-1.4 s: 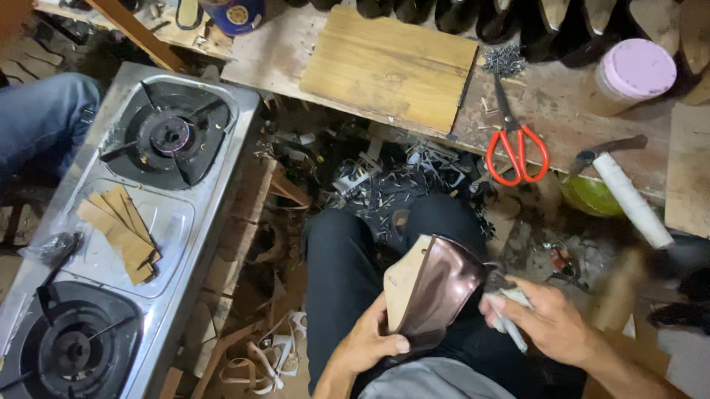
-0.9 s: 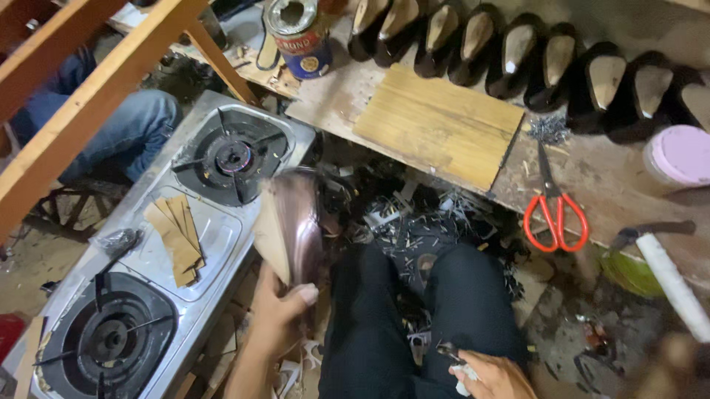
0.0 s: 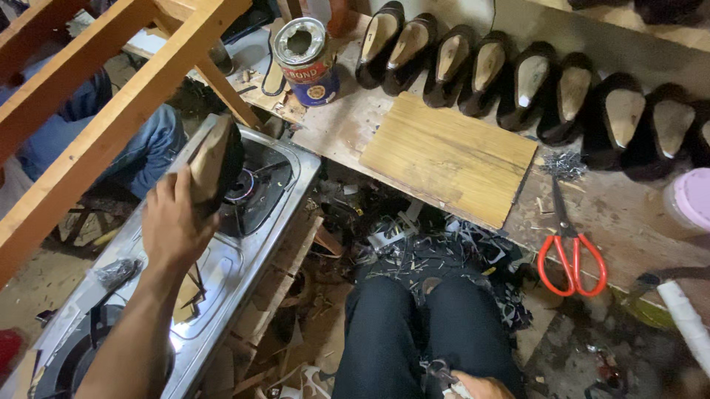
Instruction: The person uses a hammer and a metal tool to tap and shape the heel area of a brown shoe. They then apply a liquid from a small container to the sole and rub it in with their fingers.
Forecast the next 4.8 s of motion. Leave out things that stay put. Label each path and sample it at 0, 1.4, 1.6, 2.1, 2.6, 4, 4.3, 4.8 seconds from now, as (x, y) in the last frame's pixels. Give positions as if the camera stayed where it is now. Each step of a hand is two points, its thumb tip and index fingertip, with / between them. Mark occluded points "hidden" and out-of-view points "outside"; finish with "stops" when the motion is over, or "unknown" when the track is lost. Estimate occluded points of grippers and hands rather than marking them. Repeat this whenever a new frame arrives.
brown shoe on a wooden last: (214, 165) (447, 331) (452, 336) (450, 334) (455, 331) (454, 326) stops
metal lasting pliers with white-wrapped handles: (450, 383) (442, 384) (446, 395) (447, 374) (456, 368) (487, 355) (495, 362) (510, 369)
left hand: (220, 219)/(185, 167) (402, 359)/(407, 331) (407, 370)/(412, 341) (402, 361)/(410, 332) (427, 353)/(441, 323) (451, 337)/(453, 305) (452, 331)/(448, 297) (447, 330)/(447, 290)
right hand: (436, 392)/(431, 363) (442, 395)/(428, 372) outside/(440, 380) (457, 397)/(451, 357) (469, 391)/(462, 353) (489, 367)/(490, 341) (494, 376)/(490, 351) (481, 358)/(489, 359)

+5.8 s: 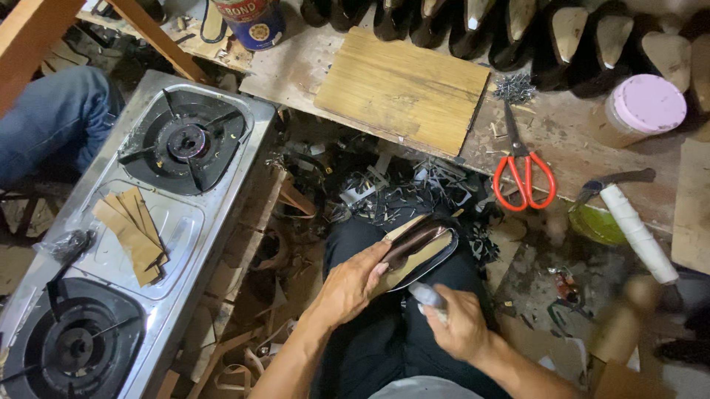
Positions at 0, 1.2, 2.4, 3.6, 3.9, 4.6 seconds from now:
brown shoe on a wooden last: (413, 255) (406, 253) (398, 261) (403, 260) (403, 264) (411, 263)
metal lasting pliers with white-wrapped handles: (430, 299) (395, 300) (453, 276) (415, 305) (418, 312) (417, 316)
left hand: (381, 267)/(385, 242) (373, 297)/(382, 239) (418, 252)/(412, 218) (374, 299)/(381, 264) (375, 301)/(383, 267) (395, 286)/(407, 254)
right hand: (417, 297)/(428, 293) (399, 311)/(411, 305) (448, 280)/(441, 269) (420, 320)/(409, 292) (423, 322)/(418, 294) (410, 321)/(402, 309)

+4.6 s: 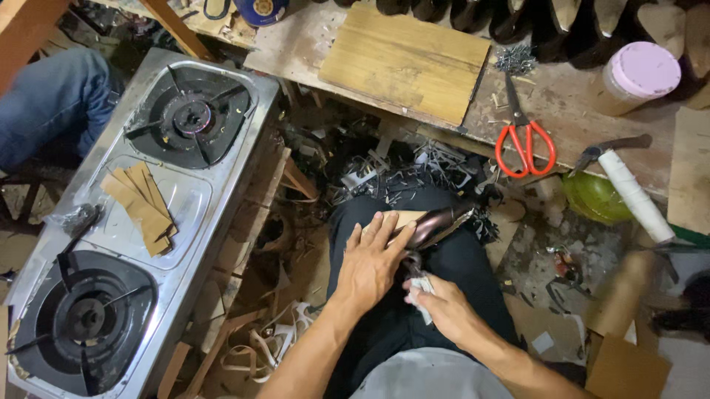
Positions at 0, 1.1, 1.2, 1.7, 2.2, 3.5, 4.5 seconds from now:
brown shoe on a wooden last: (415, 232) (416, 230) (417, 230) (425, 225) (420, 219) (404, 221) (363, 201)
metal lasting pliers with white-wrapped handles: (420, 287) (449, 260) (450, 260) (447, 255) (447, 246) (454, 241) (417, 212)
left hand: (400, 255)/(411, 223) (420, 242)/(422, 210) (423, 240)/(424, 206) (413, 240)/(414, 198) (413, 234)/(411, 194) (349, 241)/(357, 221) (304, 214)/(292, 181)
right hand: (414, 291)/(406, 281) (457, 272)/(451, 245) (455, 271)/(448, 243) (443, 255)/(451, 251) (442, 244)/(452, 250) (445, 242)/(444, 253) (421, 232)/(381, 223)

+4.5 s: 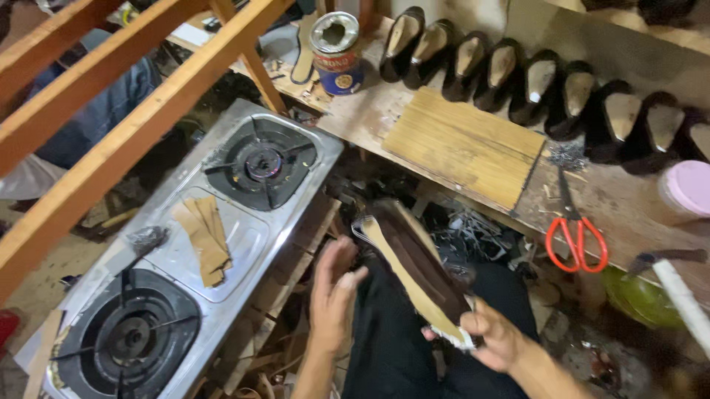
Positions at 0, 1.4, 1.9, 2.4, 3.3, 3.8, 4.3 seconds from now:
brown shoe on a wooden last: (413, 275) (351, 232) (447, 374) outside outside outside (461, 395)
metal lasting pliers with white-wrapped handles: (466, 297) (408, 243) (517, 369) (507, 383) (477, 390) outside (493, 378)
left hand: (356, 279)/(348, 245) (315, 249)/(331, 228) (427, 292)/(443, 298) (467, 317)/(474, 333) (455, 324)/(465, 342) (437, 315)/(449, 334) (466, 363)/(461, 307)
right hand: (472, 321)/(426, 299) (393, 277)/(382, 237) (511, 378)/(498, 352) outside (472, 396)/outside outside (499, 393)/(492, 347)

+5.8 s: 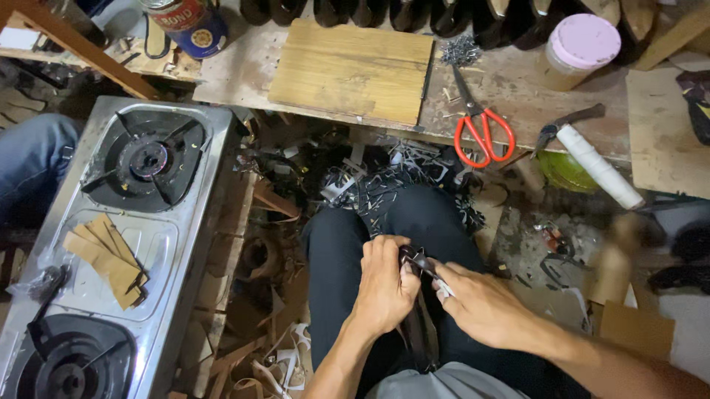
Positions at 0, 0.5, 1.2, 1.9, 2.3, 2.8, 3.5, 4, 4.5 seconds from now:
brown shoe on a wooden last: (417, 309) (413, 313) (415, 309) (405, 303) (402, 303) (360, 266) (351, 267) stops
metal lasting pliers with white-wrapped handles: (437, 283) (429, 293) (431, 294) (454, 300) (462, 299) (390, 279) (362, 296) (366, 305) (364, 310)
left hand: (407, 274)/(405, 242) (402, 273)/(405, 246) (399, 275)/(400, 249) (377, 232)/(395, 242) (371, 233)/(388, 241) (351, 264)/(339, 236) (332, 272)/(324, 248) (340, 277)/(335, 250) (330, 280)/(330, 258)
right hand: (443, 295)/(430, 267) (436, 305)/(433, 270) (432, 302)/(425, 265) (443, 308)/(451, 280) (446, 301)/(448, 304) (386, 282)/(380, 282) (370, 299)/(359, 259) (370, 302)/(363, 265) (376, 315)/(363, 275)

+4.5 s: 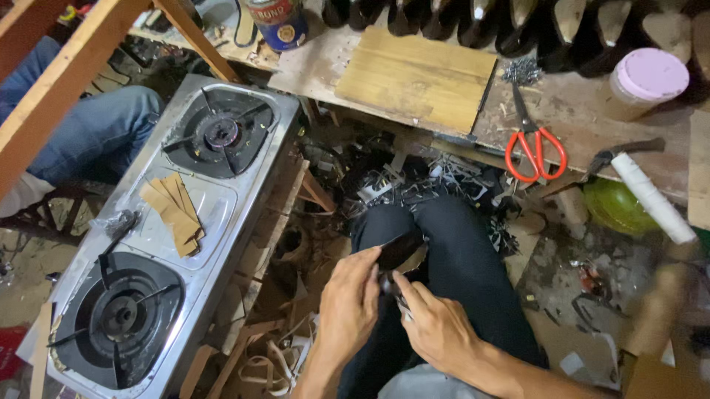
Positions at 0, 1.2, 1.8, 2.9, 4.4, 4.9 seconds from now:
brown shoe on a wooden last: (396, 264) (427, 244) (423, 245) (420, 242) (430, 255) (430, 252)
metal lasting pliers with white-wrapped handles: (401, 304) (474, 346) stops
hammer with white-wrapped handle: (646, 191) (641, 183) (430, 256) (415, 262) (536, 257) (589, 252)
left hand: (373, 270)/(375, 249) (396, 276)/(389, 246) (393, 279)/(369, 236) (393, 277)/(369, 239) (409, 259)/(412, 224) (408, 258)/(411, 224)
right hand: (407, 315)/(399, 274) (612, 164)/(632, 156) (422, 285)/(422, 273) (420, 292)/(414, 279) (512, 278)/(508, 274) (533, 278)/(524, 269)

